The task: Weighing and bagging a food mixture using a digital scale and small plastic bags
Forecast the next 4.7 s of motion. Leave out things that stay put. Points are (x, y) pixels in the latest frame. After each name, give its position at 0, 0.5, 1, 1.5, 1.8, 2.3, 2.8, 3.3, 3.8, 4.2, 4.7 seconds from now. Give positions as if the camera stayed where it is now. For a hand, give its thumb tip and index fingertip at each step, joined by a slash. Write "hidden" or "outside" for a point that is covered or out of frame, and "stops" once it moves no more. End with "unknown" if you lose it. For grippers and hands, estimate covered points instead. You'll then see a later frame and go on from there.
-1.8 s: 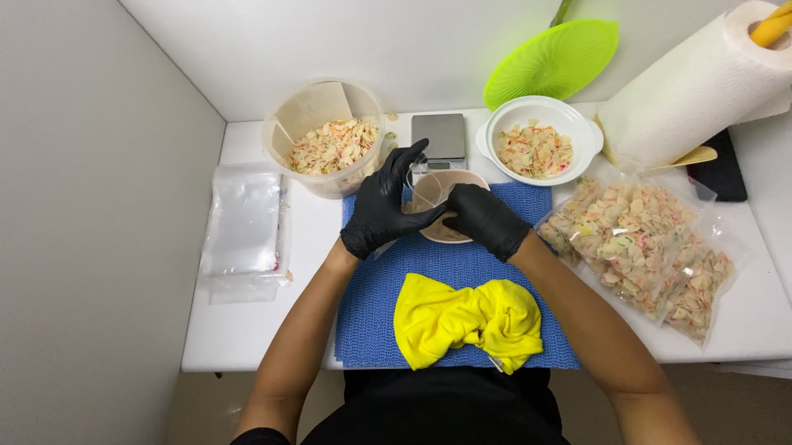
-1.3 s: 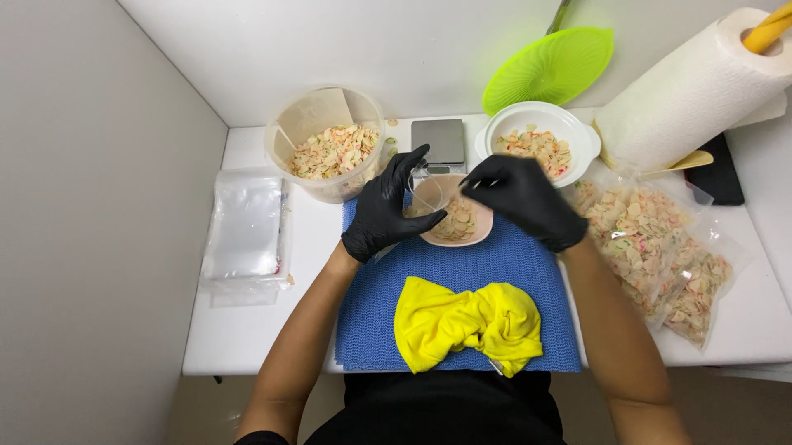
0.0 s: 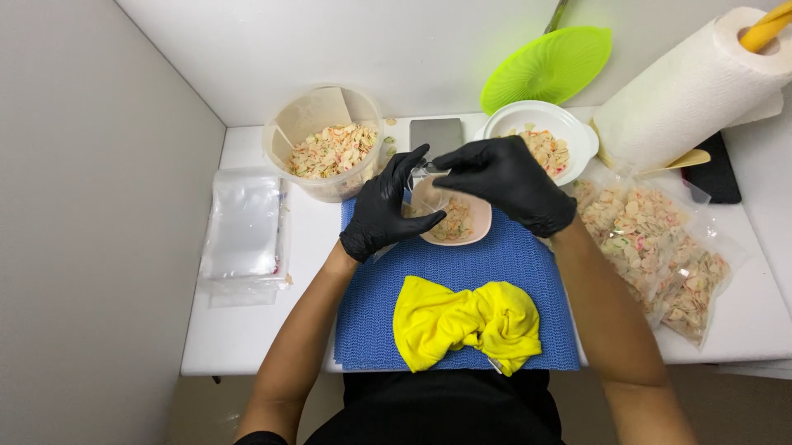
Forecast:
left hand: (443, 214)/(428, 144) (442, 216)/(426, 143) (442, 214)/(427, 145) (443, 217)/(428, 145) (445, 216)/(430, 147) (447, 217)/(429, 144) (444, 216)/(429, 147) (446, 214)/(429, 143) (445, 217)/(430, 147) (446, 211)/(432, 147) (428, 206)/(413, 135)
right hand: (433, 183)/(432, 161) (436, 217)/(442, 208) (439, 177)/(437, 163) (455, 214)/(445, 205) (459, 168)/(461, 154) (435, 225)/(436, 208) (465, 172)/(461, 159) (450, 229)/(448, 215) (461, 168)/(463, 157) (461, 198)/(453, 175) (454, 197)/(450, 178)

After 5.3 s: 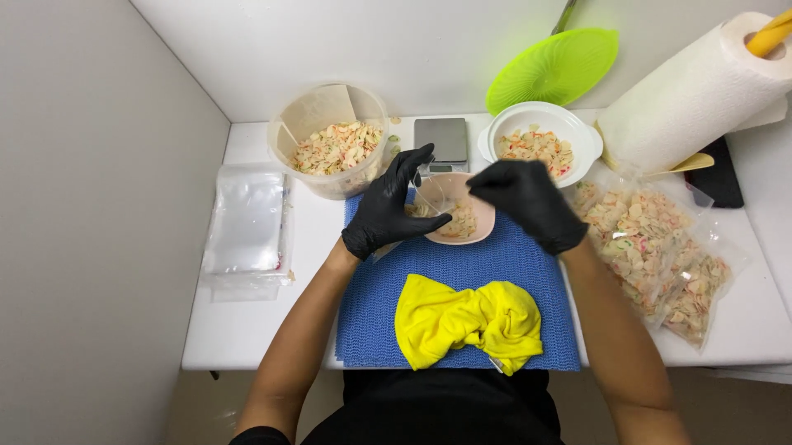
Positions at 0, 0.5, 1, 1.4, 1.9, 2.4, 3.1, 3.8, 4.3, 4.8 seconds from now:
small clear plastic bag: (423, 204) (414, 199) (417, 201) (425, 201) (393, 204) (422, 203) (425, 204) (420, 199) stops
left hand: (445, 219)/(429, 145) (437, 206)/(419, 139) (441, 212)/(426, 143) (448, 216)/(434, 146) (419, 196)/(402, 128) (446, 219)/(431, 146) (450, 221)/(436, 148) (444, 211)/(427, 141) stops
right hand: (468, 194)/(465, 183) (446, 218)/(439, 201) (454, 214)/(449, 207) (438, 178)/(435, 160) (439, 226)/(435, 211) (454, 209)/(453, 201) (461, 166)/(464, 148) (446, 221)/(440, 214) (448, 176)/(445, 156) (456, 224)/(451, 218)

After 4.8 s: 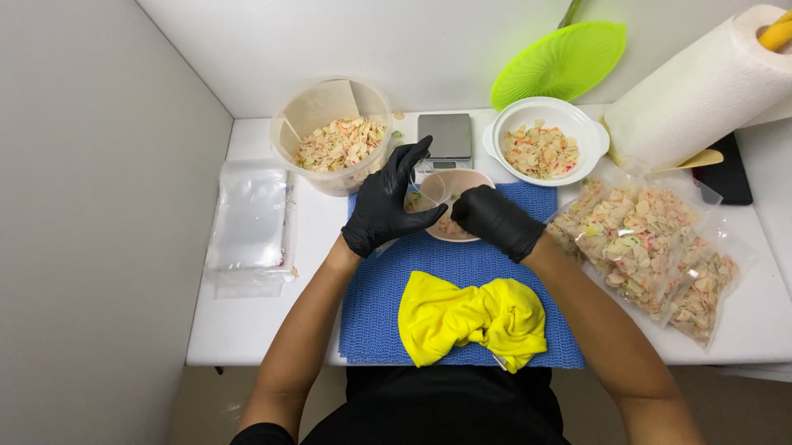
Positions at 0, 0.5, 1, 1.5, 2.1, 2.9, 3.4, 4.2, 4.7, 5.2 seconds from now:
left hand: (445, 210)/(431, 139) (447, 213)/(435, 140) (444, 209)/(430, 137) (450, 213)/(435, 139) (443, 210)/(430, 138) (440, 205)/(421, 133) (446, 211)/(432, 137) (442, 210)/(425, 132) (447, 213)/(433, 144) (438, 204)/(417, 129)
right hand: (459, 221)/(454, 215) (457, 173)/(451, 159) (443, 219)/(445, 214) (464, 164)/(464, 150) (441, 219)/(447, 215) (456, 212)/(453, 199) (456, 213)/(449, 203) (453, 223)/(449, 206) (465, 192)/(462, 179) (457, 204)/(449, 197)

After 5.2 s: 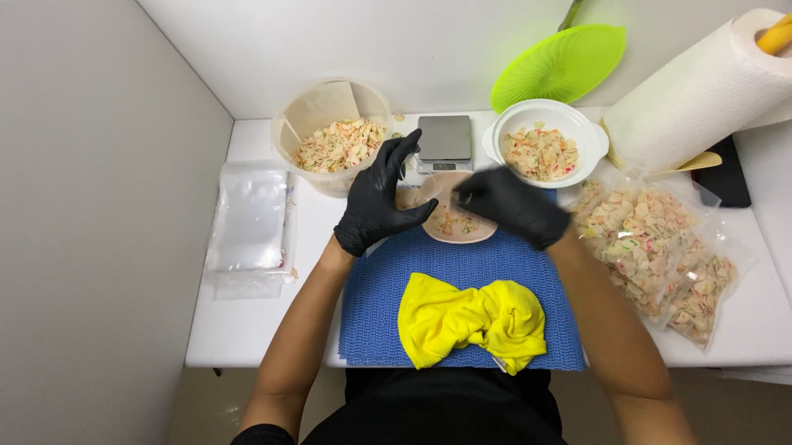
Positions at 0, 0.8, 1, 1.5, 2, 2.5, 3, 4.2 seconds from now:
small clear plastic bag: (412, 197) (427, 199) (415, 197) (425, 197) stops
left hand: (439, 205)/(419, 130) (450, 215)/(440, 144) (440, 207)/(423, 134) (448, 214)/(439, 143) (450, 216)/(443, 144) (446, 216)/(438, 143) (451, 219)/(440, 149) (449, 218)/(436, 144)
right hand: (458, 205)/(449, 198) (454, 184)/(452, 171) (473, 184)/(468, 168) (452, 218)/(449, 208) (446, 180)/(445, 163) (440, 225)/(434, 216) (483, 179)/(482, 163) (452, 220)/(453, 206)

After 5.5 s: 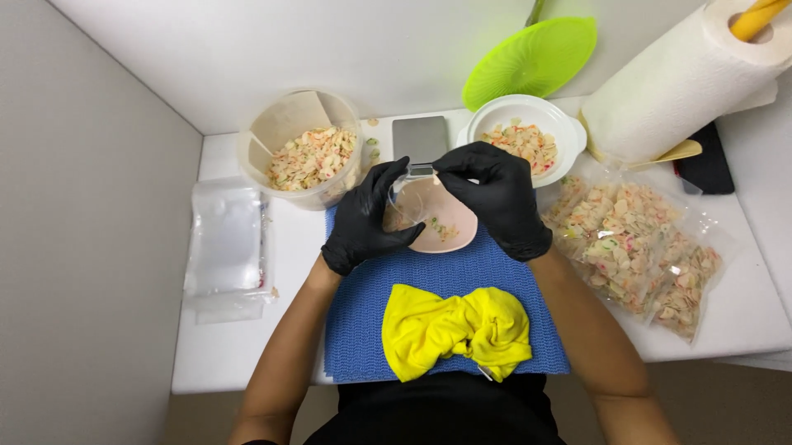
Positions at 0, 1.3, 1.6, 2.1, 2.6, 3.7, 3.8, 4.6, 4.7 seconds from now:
small pink bowl: (436, 214) (438, 210) (441, 213) (441, 96) (398, 111) (416, 123) stops
small clear plastic bag: (405, 206) (357, 212) (366, 212) (393, 205) (408, 209) (358, 225) stops
left hand: (420, 233)/(407, 159) (357, 230)/(336, 153) (385, 230)/(350, 152) (401, 202)/(394, 149) (404, 180)/(415, 144) (362, 255)/(349, 172) (356, 247)/(346, 170) (356, 239)/(341, 168) (353, 238)/(341, 168)
right hand: (438, 176)/(440, 165) (467, 206)/(467, 184) (471, 207)/(468, 185) (497, 93)/(493, 59) (482, 98)/(464, 76) (448, 124)/(454, 97) (446, 123)/(452, 95) (424, 169)/(426, 155) (429, 163)/(429, 155)

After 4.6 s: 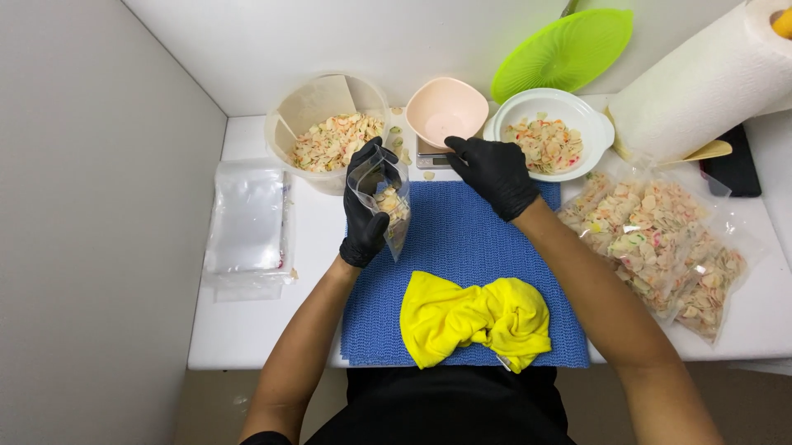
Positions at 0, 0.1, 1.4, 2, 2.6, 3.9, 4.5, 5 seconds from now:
small clear plastic bag: (386, 201) (385, 201) (420, 218) (438, 192) (432, 200) (434, 202) (435, 204) (436, 188)
left hand: (384, 216)/(370, 146) (380, 215)/(370, 147) (390, 186)/(404, 132) (425, 169)/(411, 152) (419, 171)/(409, 165) (424, 169)/(416, 163) (432, 176)/(425, 167) (414, 169)/(406, 155)
right hand: (449, 155)/(451, 141) (454, 149)/(454, 141) (434, 204)/(442, 176) (458, 161)/(460, 161) (465, 167)/(466, 171) (447, 167)/(455, 158) (445, 171)/(451, 157) (431, 194)/(443, 173)

